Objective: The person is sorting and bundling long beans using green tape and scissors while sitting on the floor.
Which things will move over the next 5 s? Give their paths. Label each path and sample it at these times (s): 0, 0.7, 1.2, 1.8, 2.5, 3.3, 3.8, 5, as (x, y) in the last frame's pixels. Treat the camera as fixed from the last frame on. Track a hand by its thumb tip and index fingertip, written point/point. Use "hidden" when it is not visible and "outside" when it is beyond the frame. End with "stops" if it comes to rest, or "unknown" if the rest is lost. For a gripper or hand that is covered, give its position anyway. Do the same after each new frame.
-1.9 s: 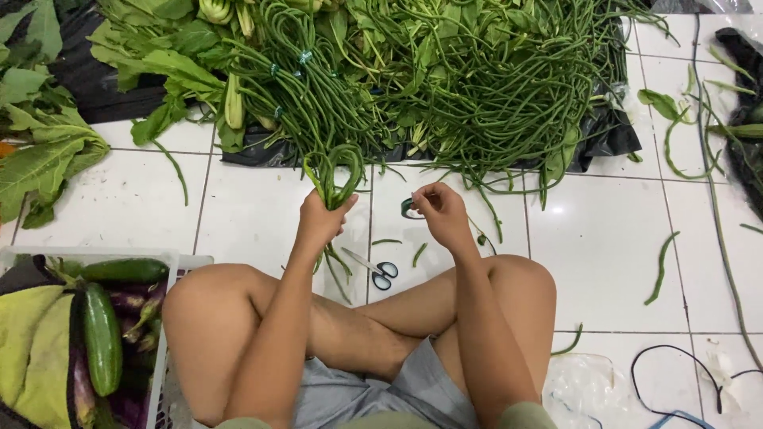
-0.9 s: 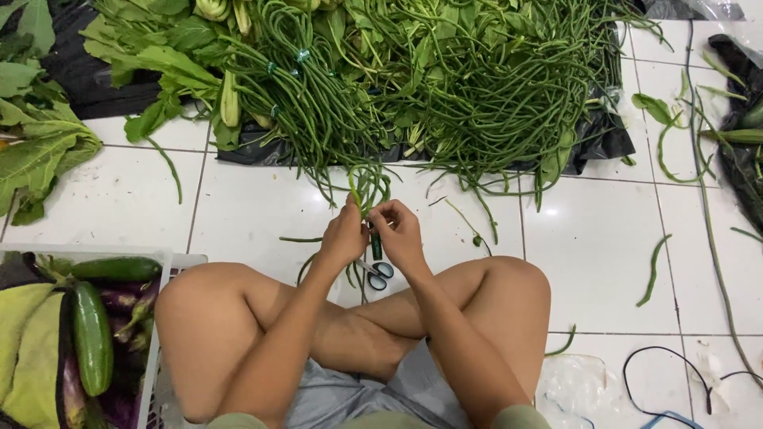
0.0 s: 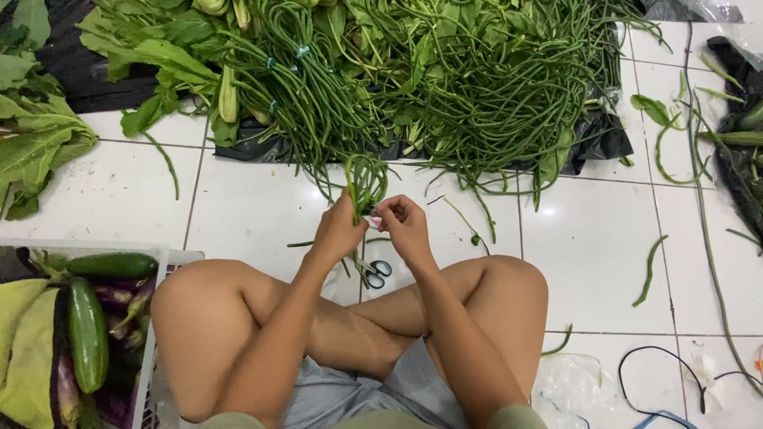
looped bundle of long beans: (359, 210) (368, 211) (369, 210) (357, 204) (388, 220) (362, 244) (369, 231) (387, 250)
green tape roll: (373, 223) (374, 224) (381, 223) (378, 216) (391, 236) (385, 193) (399, 185) (395, 197)
left hand: (360, 221)/(353, 190) (369, 232)/(370, 207) (372, 224)/(374, 209) (362, 191)/(360, 204) (395, 222)/(389, 237) (369, 239)/(383, 236) (379, 237)/(384, 229) (397, 254)/(401, 240)
right hand: (379, 207)/(378, 210) (374, 207)/(374, 208) (382, 203)/(371, 204) (397, 207)/(386, 207) (406, 222)/(395, 222) (404, 177)/(377, 176) (408, 170)/(390, 169) (391, 174)/(383, 185)

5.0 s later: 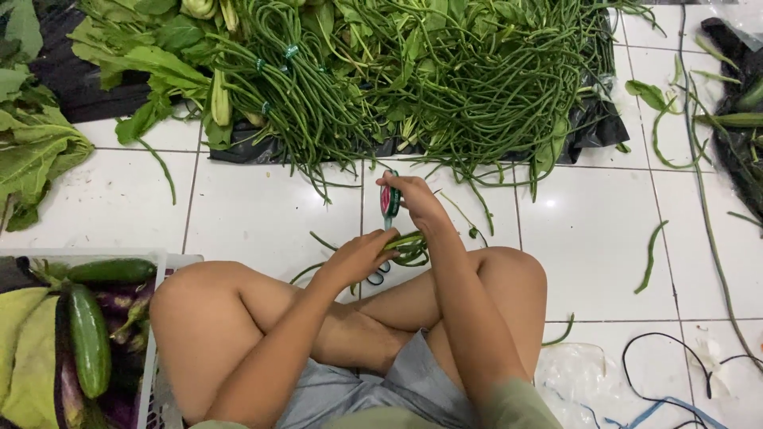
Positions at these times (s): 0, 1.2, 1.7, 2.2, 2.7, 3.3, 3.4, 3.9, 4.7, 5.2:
looped bundle of long beans: (384, 248) (348, 201) (345, 197) (340, 194) (349, 202) (318, 200) (318, 200) (320, 187) (307, 183) (308, 187)
green tape roll: (390, 195) (377, 190) (371, 199) (382, 205) (377, 199) (337, 201) (339, 204) (340, 196) (322, 196) (337, 204)
dark-handled scissors: (373, 271) (373, 271) (373, 271) (373, 271) (373, 271) (373, 271) (368, 272) (377, 268) (364, 245) (374, 238)
left hand: (394, 252)/(398, 238) (357, 194)/(357, 194) (350, 176)/(351, 193) (336, 169)/(341, 190) (343, 179)/(350, 197) (317, 179)/(324, 195) (317, 179)/(324, 196) (323, 168)/(327, 180) (306, 168)/(307, 181) (311, 170)/(312, 186)
right hand: (385, 172)/(378, 183) (392, 187)/(380, 210) (382, 201)/(371, 205) (390, 206)/(381, 206) (396, 200)/(378, 199) (380, 273)/(387, 264) (380, 274)/(386, 261) (396, 279)/(401, 272) (366, 245)/(370, 267) (377, 234)/(376, 258)

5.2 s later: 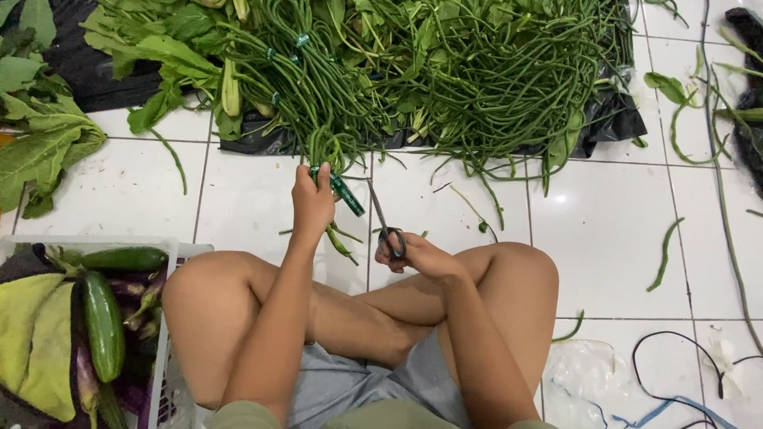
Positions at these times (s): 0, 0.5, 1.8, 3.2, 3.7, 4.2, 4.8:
looped bundle of long beans: (321, 179) (323, 181) (366, 190) (353, 174) (340, 178) (375, 188) (357, 155)
green tape roll: (348, 197) (353, 205) (374, 210) (343, 211) stops
dark-handled scissors: (385, 230) (362, 240) (417, 216) (432, 207) (416, 214) (407, 215) (407, 215)
left hand: (324, 162)/(324, 178) (321, 170)/(319, 180) (377, 188)/(371, 194) (361, 166)/(360, 179) (338, 160)/(332, 155) (361, 173)/(360, 181) (319, 148)/(305, 152)
right hand: (387, 228)/(386, 252) (365, 233)/(360, 263) (419, 231)/(427, 214) (435, 221)/(442, 214) (431, 219)/(439, 220) (370, 217)/(362, 205) (355, 183)/(359, 183)

